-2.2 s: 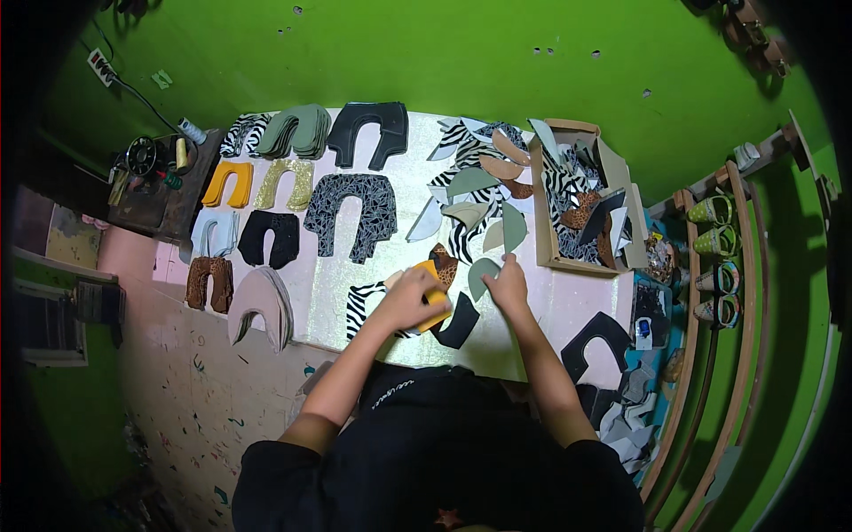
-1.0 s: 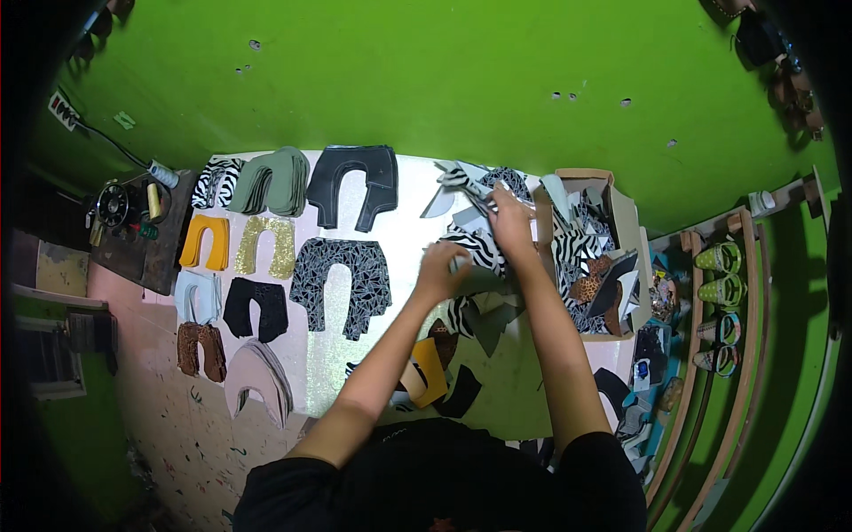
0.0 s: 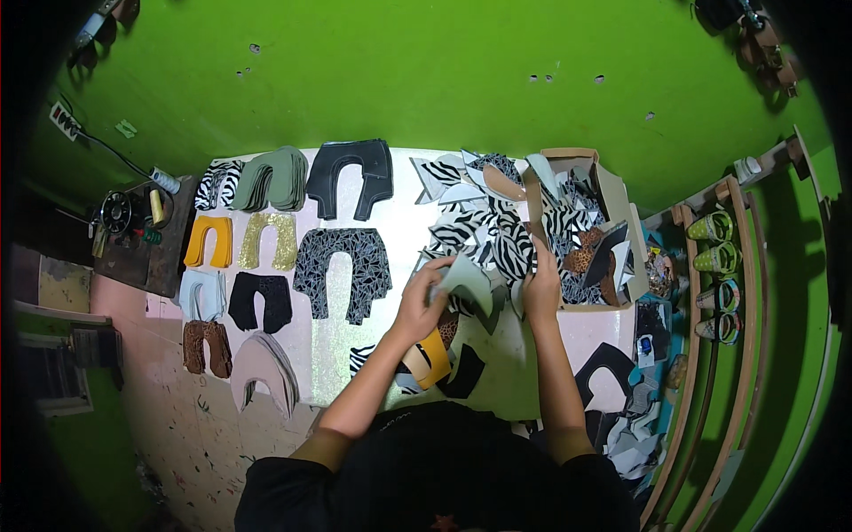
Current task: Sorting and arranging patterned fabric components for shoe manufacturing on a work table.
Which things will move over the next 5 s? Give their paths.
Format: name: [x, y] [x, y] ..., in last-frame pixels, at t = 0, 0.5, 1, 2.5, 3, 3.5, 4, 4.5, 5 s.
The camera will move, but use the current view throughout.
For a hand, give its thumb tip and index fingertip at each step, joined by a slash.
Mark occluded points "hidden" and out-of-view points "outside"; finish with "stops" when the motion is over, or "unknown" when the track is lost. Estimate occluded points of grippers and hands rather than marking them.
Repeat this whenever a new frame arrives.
pile of mixed fabric scraps: [486, 246] [470, 264] [467, 255] [478, 239] [485, 234] [485, 240] [474, 235] [477, 230] [476, 224]
pale blue U-shaped piece: hidden [397, 317] hidden [415, 354] stops
brown leopard-print piece: hidden hidden hidden [468, 243] [468, 235] [455, 228] [442, 351] [450, 371] [450, 371]
tan half-moon piece: [502, 182] [502, 182] [502, 182] [502, 182] [502, 182] [502, 182] [500, 178] [495, 206] [488, 238]
left hand: [446, 289]/[441, 285] [378, 293]/[371, 301] [444, 353]/[440, 342] [457, 266]/[453, 253] [464, 261]/[455, 244] [439, 256]/[437, 248] [440, 353]/[438, 350] [443, 226]/[434, 209] [467, 215]/[462, 180]
right hand: [536, 271]/[537, 240] [541, 273]/[550, 258] [453, 328]/[444, 280] [504, 238]/[513, 216] [489, 284]/[489, 269] [500, 270]/[511, 244] [484, 204]/[499, 177] [484, 201]/[493, 169] [467, 268]/[468, 263]

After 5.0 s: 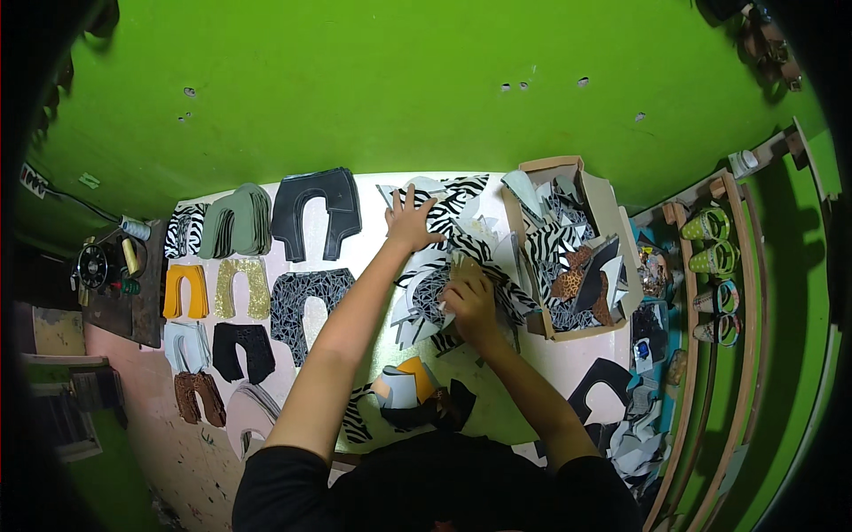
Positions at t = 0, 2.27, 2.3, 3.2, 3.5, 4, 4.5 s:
pile of mixed fabric scraps: [453, 253] [460, 275] [456, 275] [447, 284] [447, 284] [447, 284] [447, 266]
black U-shaped piece: [599, 375] [602, 371] [600, 368] [592, 350] stops
zebra U-shaped piece with green edge: hidden [508, 252] [508, 252] [519, 245] [534, 227] [426, 359] [418, 371]
tan half-moon piece: [466, 271] [441, 268] [438, 269] [426, 271] [426, 271] [426, 271] [419, 264]
left hand: [443, 239]/[434, 201] [437, 285]/[415, 269] [436, 284]/[413, 268] [380, 319]/[381, 313] [398, 326]/[398, 314] [383, 307]/[387, 301] [465, 289]/[464, 271]
right hand: [447, 303]/[447, 297] [566, 377]/[591, 380] [566, 376]/[589, 377] [531, 262]/[539, 256] [553, 247]/[559, 245] [435, 353]/[431, 346] [501, 253]/[505, 238]

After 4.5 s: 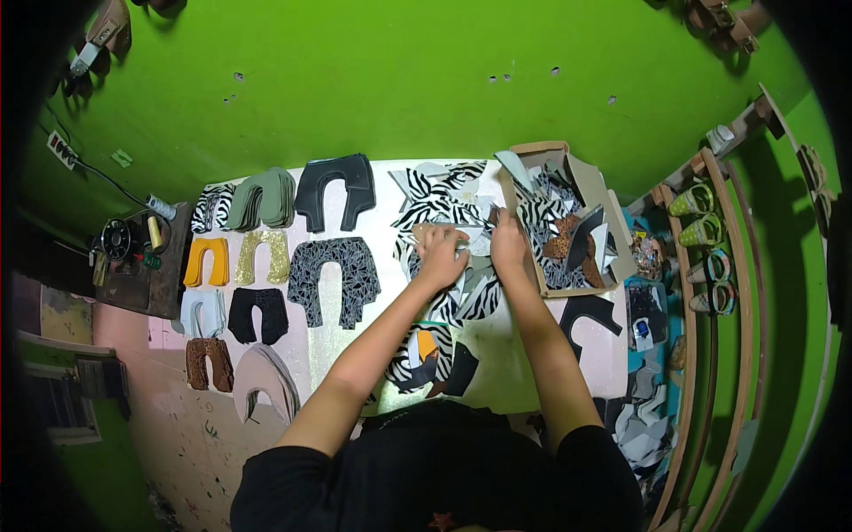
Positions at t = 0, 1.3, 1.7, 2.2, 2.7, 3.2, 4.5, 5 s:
beige half-moon piece: hidden [498, 233] [495, 234] [534, 231] hidden hidden hidden hidden
left hand: [466, 255]/[466, 240] [463, 224]/[457, 209] [422, 212]/[416, 207] [420, 227]/[412, 213] [420, 261]/[397, 241] [437, 255]/[416, 250] [503, 194]/[497, 176] [428, 214]/[407, 194]
right hand: [499, 228]/[503, 214] [485, 280]/[505, 272] [494, 256]/[501, 243] [552, 216]/[550, 219] [484, 254]/[499, 241] [460, 262]/[470, 260] [560, 241]/[583, 229] [519, 314]/[534, 304]

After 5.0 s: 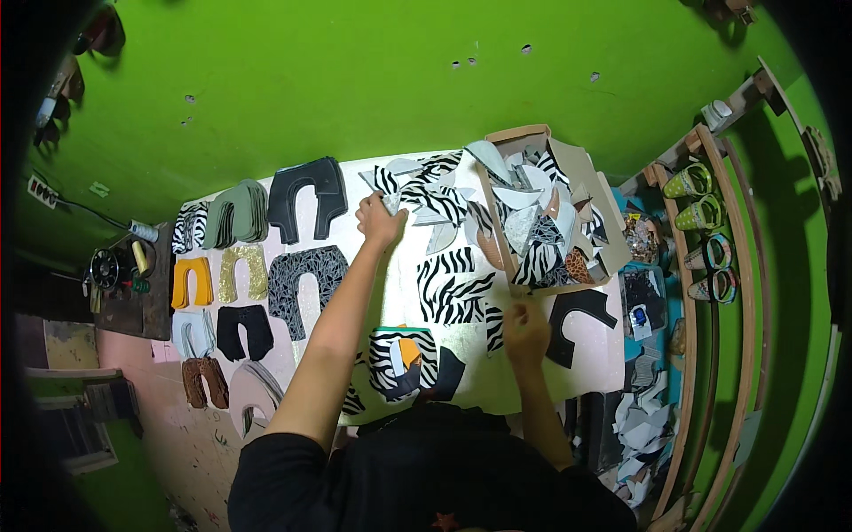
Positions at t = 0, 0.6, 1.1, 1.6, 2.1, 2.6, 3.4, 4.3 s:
pile of mixed fabric scraps: [439, 226] [430, 221] [439, 221] [441, 224] [443, 218] [538, 208] stops
pale blue U-shaped piece: hidden hidden hidden hidden hidden hidden [454, 207] [421, 319]
left hand: [404, 212]/[380, 193] [397, 193]/[384, 179] [427, 184]/[404, 182] [446, 209]/[422, 199] [444, 212]/[447, 200] [529, 182]/[518, 156] [448, 277]/[416, 230] [410, 245]/[394, 224]
right hand: [503, 316]/[519, 303] [451, 273]/[463, 256] [443, 235]/[478, 217] [444, 230]/[480, 227] [449, 232]/[486, 205] [527, 221]/[563, 185] [456, 236]/[468, 209] [439, 343]/[446, 304]

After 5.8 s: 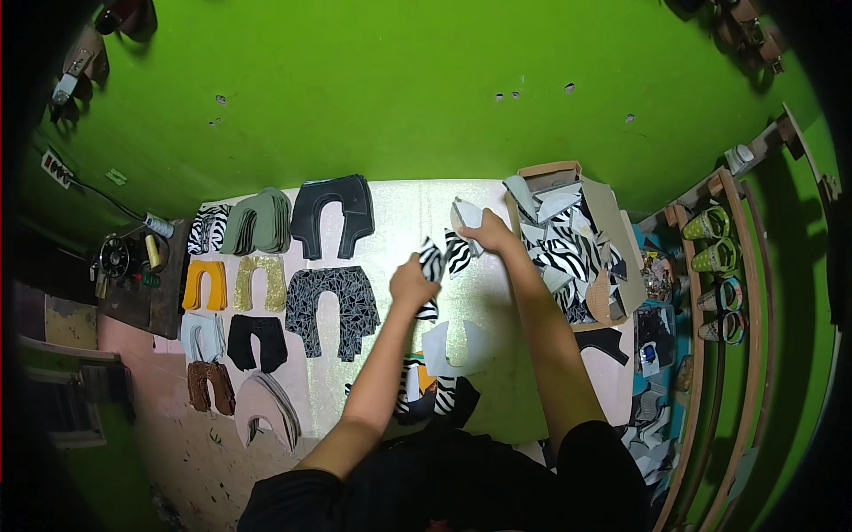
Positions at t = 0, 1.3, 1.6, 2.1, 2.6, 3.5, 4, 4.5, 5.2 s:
zebra U-shaped piece with green edge: [433, 372] [433, 372] [433, 372] [433, 372] [421, 405] [441, 343] stops
pale blue U-shaped piece: hidden hidden hidden [409, 367] [408, 366] [406, 364] [377, 359] [347, 356] [343, 383]
pale blue U-shaped piece: [453, 352] [453, 352] [453, 352] [449, 343] [479, 361] [490, 385] [479, 385] [454, 377] [411, 377]
left hand: [435, 285]/[421, 267] [558, 245]/[525, 211] [468, 295]/[467, 285] [388, 369]/[390, 360] [404, 376]/[388, 365] [395, 361]/[392, 346] [382, 372]/[376, 370] [338, 371]/[327, 365] [331, 382]/[336, 360]
right hand: [459, 231]/[478, 219] [583, 286]/[613, 269] [541, 297]/[560, 278] [465, 366]/[463, 354] [484, 333]/[487, 328] [504, 369]/[504, 363] [482, 364]/[484, 352] [447, 383]/[447, 368] [401, 400]/[413, 386]

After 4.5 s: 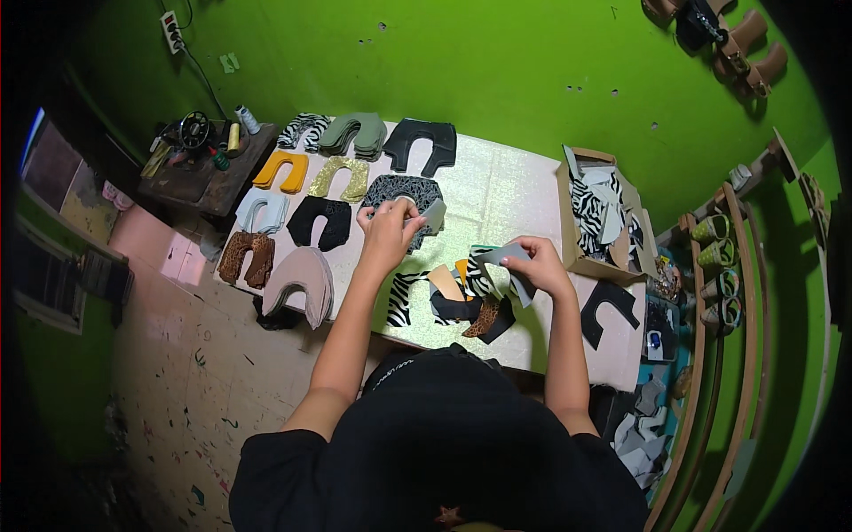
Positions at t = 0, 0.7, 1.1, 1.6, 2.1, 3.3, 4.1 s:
pale blue U-shaped piece: [430, 217] [411, 250] [415, 259] [368, 243] [328, 234] [253, 202] [257, 201]
pale blue U-shaped piece: [509, 262] [499, 210] [414, 260] [363, 241] [319, 231] [251, 201] [256, 200]
left hand: [422, 221]/[414, 215] [408, 235]/[414, 225] [398, 243]/[415, 237] [375, 241]/[380, 226] [339, 243]/[348, 245] [248, 215]/[251, 205] [266, 219]/[260, 207]
right hand: [504, 262]/[505, 253] [488, 221]/[498, 215] [415, 300]/[419, 271] [386, 264]/[387, 247] [355, 248]/[356, 216] [285, 197]/[291, 196] [282, 223]/[288, 213]

